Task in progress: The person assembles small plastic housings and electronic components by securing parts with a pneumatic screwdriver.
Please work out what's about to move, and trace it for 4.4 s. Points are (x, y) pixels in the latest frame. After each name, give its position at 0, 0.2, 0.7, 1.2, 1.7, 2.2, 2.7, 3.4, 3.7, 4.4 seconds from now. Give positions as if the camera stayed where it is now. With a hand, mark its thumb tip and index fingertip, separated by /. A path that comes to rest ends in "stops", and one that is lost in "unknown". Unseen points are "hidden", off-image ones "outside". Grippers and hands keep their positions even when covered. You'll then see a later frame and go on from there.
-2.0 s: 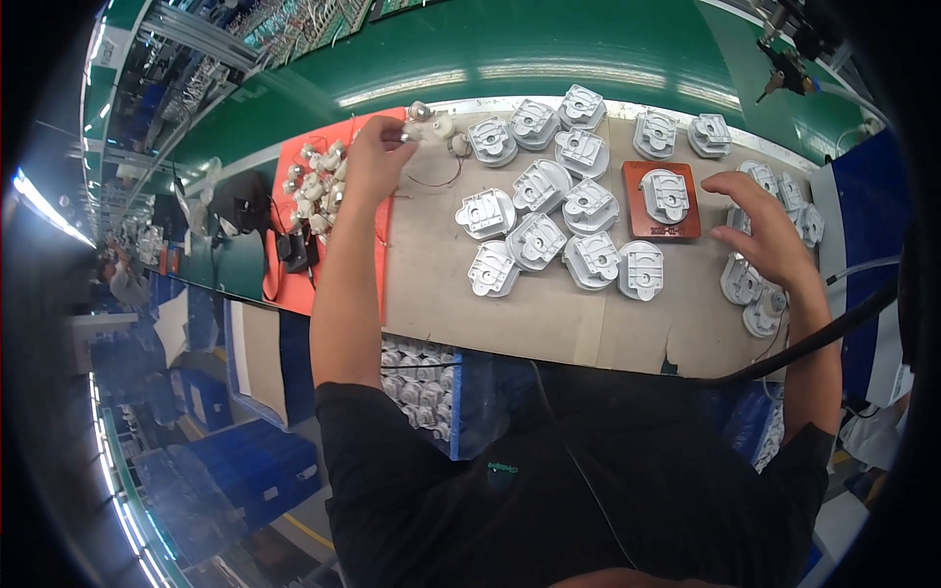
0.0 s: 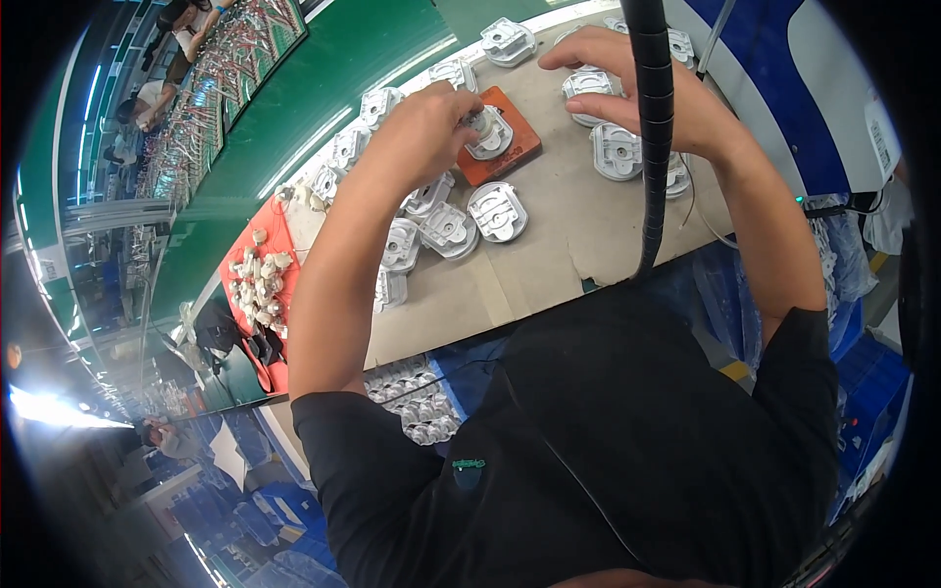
white plastic housing: (490, 135) (490, 135) (490, 135) (490, 135) (490, 135) (490, 135) (490, 135) (490, 135) (494, 141) (309, 465)
small wired motor: (476, 121) (472, 125) (480, 135) (475, 130) (478, 134) (481, 137) (479, 137) (488, 131) (472, 122) (302, 483)
pneumatic screwdriver: hidden hidden outside (458, 52) (460, 67) (469, 37) (427, 82) (450, 17) hidden hidden
left hand: (468, 131)/(472, 107) (465, 137)/(468, 111) (479, 147)/(479, 119) (473, 146)/(473, 119) (472, 146)/(475, 117) (470, 168)/(461, 128) (462, 176)/(450, 128) (489, 154)/(467, 115) (485, 129)/(471, 106) (308, 486)/(295, 483)
right hand: (570, 100)/(550, 57) (498, 18)/outside unknown

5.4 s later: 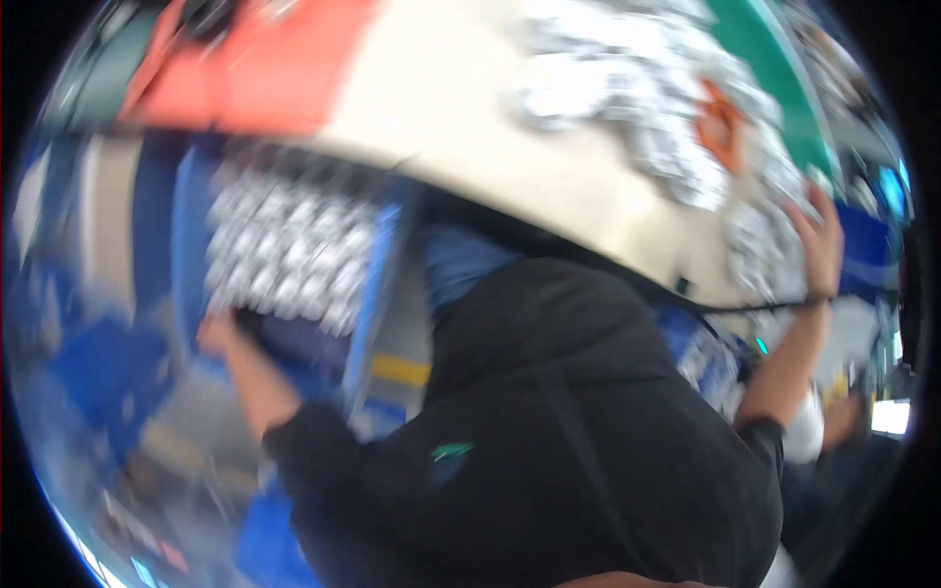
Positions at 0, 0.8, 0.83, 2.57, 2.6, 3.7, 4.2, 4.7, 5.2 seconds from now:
small wired motor: outside outside outside (736, 92) (737, 93) (725, 84) (728, 91) (727, 88) (720, 94)
left hand: (217, 321)/(215, 328) (93, 152)/(78, 155) (112, 83)/(97, 83) (759, 100)/(774, 97) (757, 100)/(772, 99) (753, 107)/(758, 93) (754, 110)/(759, 94) (750, 106)/(755, 90) (740, 115)/(740, 96)
right hand: (789, 194)/(802, 172) (729, 118)/(740, 87) (730, 121)/(742, 88) (745, 141)/(758, 104) (745, 141)/(758, 104) (740, 124)/(746, 95) (742, 131)/(749, 101) unknown

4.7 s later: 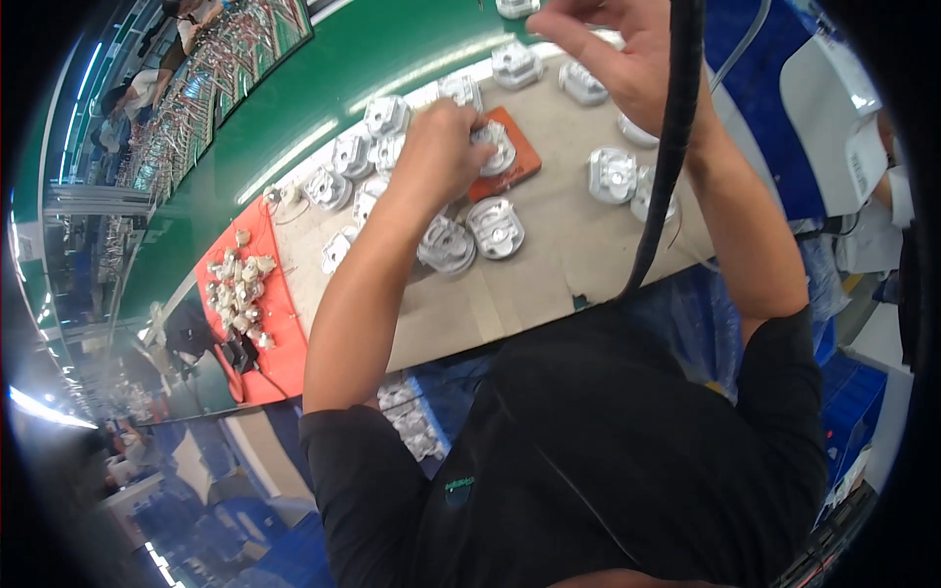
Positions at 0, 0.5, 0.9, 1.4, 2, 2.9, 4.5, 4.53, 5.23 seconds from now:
pneumatic screwdriver: outside (457, 1) (491, 63) (483, 76) (481, 74) (430, 114) hidden hidden hidden
white plastic housing: (496, 150) (496, 150) (496, 150) (496, 150) (496, 150) (496, 150) (374, 496) (388, 499) hidden
small wired motor: (482, 135) (483, 146) (490, 138) (486, 141) (486, 145) (493, 143) (370, 506) (380, 507) hidden
left hand: (486, 144)/(479, 121) (493, 159)/(484, 137) (493, 152)/(486, 125) (491, 154)/(479, 130) (491, 159)/(476, 132) (482, 174)/(463, 145) (362, 500)/(362, 505) (375, 501)/(375, 506) (379, 480)/(382, 489)

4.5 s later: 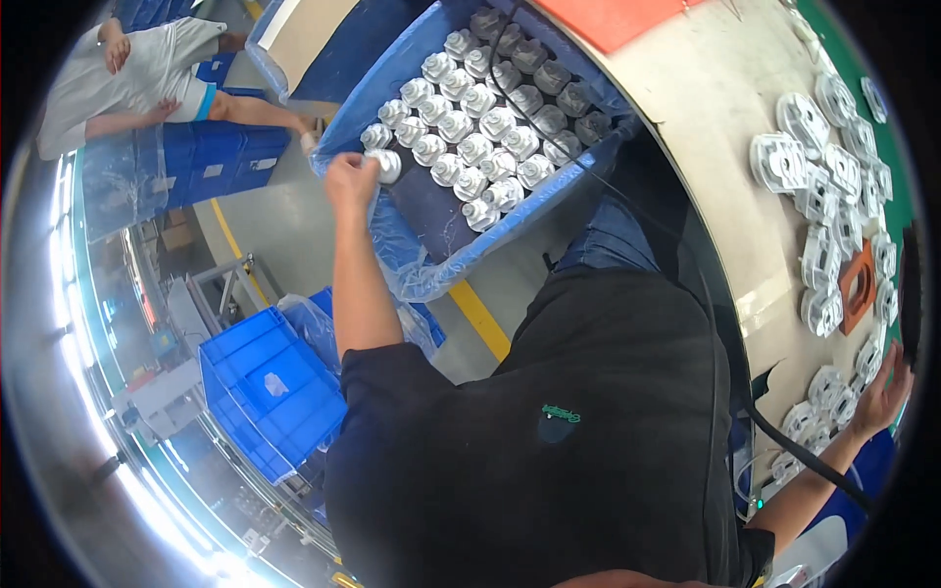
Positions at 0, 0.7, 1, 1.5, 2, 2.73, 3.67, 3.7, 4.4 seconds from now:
small wired motor: (816, 39) (816, 39) (816, 39) (816, 39) (816, 39) hidden hidden hidden (867, 388)
left hand: (374, 152)/(362, 154) (385, 139)/(372, 148) outside unknown
right hand: (892, 363)/(901, 349) (878, 357)/(888, 345) (883, 341)/(894, 332) (855, 374)/(869, 371) (869, 379)/(880, 380) (866, 410)/(878, 411) unknown

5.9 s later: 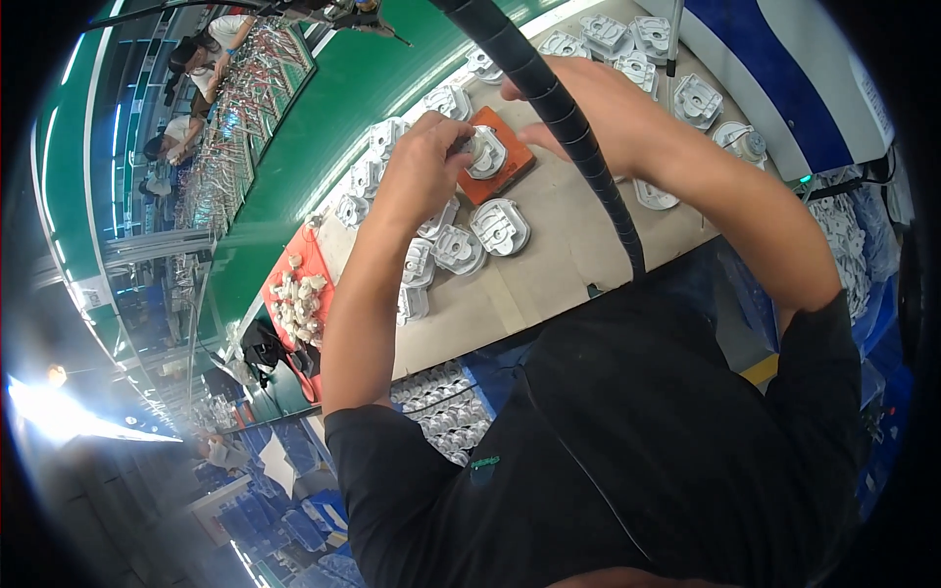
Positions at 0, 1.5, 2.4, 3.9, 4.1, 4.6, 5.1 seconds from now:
pneumatic screwdriver: (341, 12) (433, 103) (415, 115) (401, 45) (390, 31) (309, 8) (309, 8)
white plastic housing: (484, 154) (484, 154) (484, 154) (484, 154) (484, 154) (454, 181) (415, 461)
small wired motor: (472, 146) (491, 145) (495, 142) (488, 132) (483, 135) (434, 353) (412, 465)
left hand: (468, 154)/(471, 130) (470, 170)/(470, 147) (476, 189)/(457, 144) (481, 171)/(472, 131) (487, 164)/(462, 124) (435, 185)/(426, 169) (402, 477)/(403, 477)
right hand: (523, 113)/(519, 81) (308, 68)/(323, 25) (245, 110)/(248, 57) (127, 46)/outside (155, 46)/outside (360, 82)/(322, 21) outside

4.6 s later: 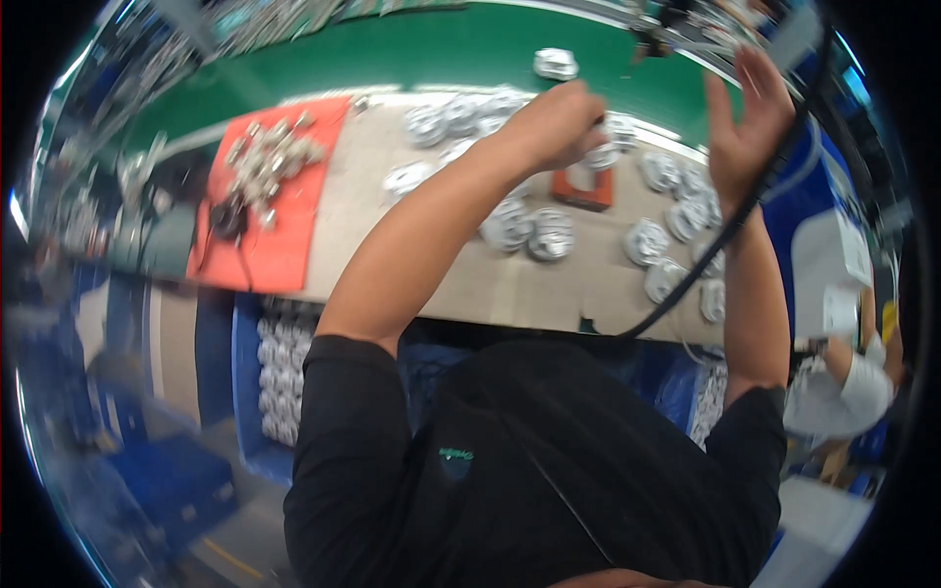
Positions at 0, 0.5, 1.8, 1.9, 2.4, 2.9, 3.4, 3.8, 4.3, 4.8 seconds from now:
white plastic housing: (597, 150) (262, 373) hidden hidden hidden hidden hidden hidden hidden hidden
small wired motor: (403, 267) (245, 380) hidden hidden hidden hidden hidden hidden hidden hidden
white plastic housing: (554, 63) (554, 63) (554, 63) (554, 63) (563, 59) (608, 152) (628, 161) stops
small wired motor: (360, 103) (360, 103) (360, 103) (360, 103) (360, 103) (360, 103) (360, 103) (390, 76) (466, 19) (623, 158)
left hand: (601, 138)/(599, 125) (242, 381)/(239, 382) (486, 39)/(517, 11) (492, 39)/(527, 20) (581, 76)/(568, 55) (624, 173)/(601, 136) (645, 179)/(607, 128) (400, 64)/(370, 60) (489, 31)/outside (647, 127)/(667, 140)
right hand: (712, 72)/(751, 53) (773, 178)/(773, 169) (745, 230)/(753, 220) (744, 235)/(752, 225) (746, 253)/(755, 243) (749, 269)/(760, 260) (739, 272)/(747, 262) (747, 268)/(753, 258) (768, 301)/(783, 290) (772, 242)/(789, 229)

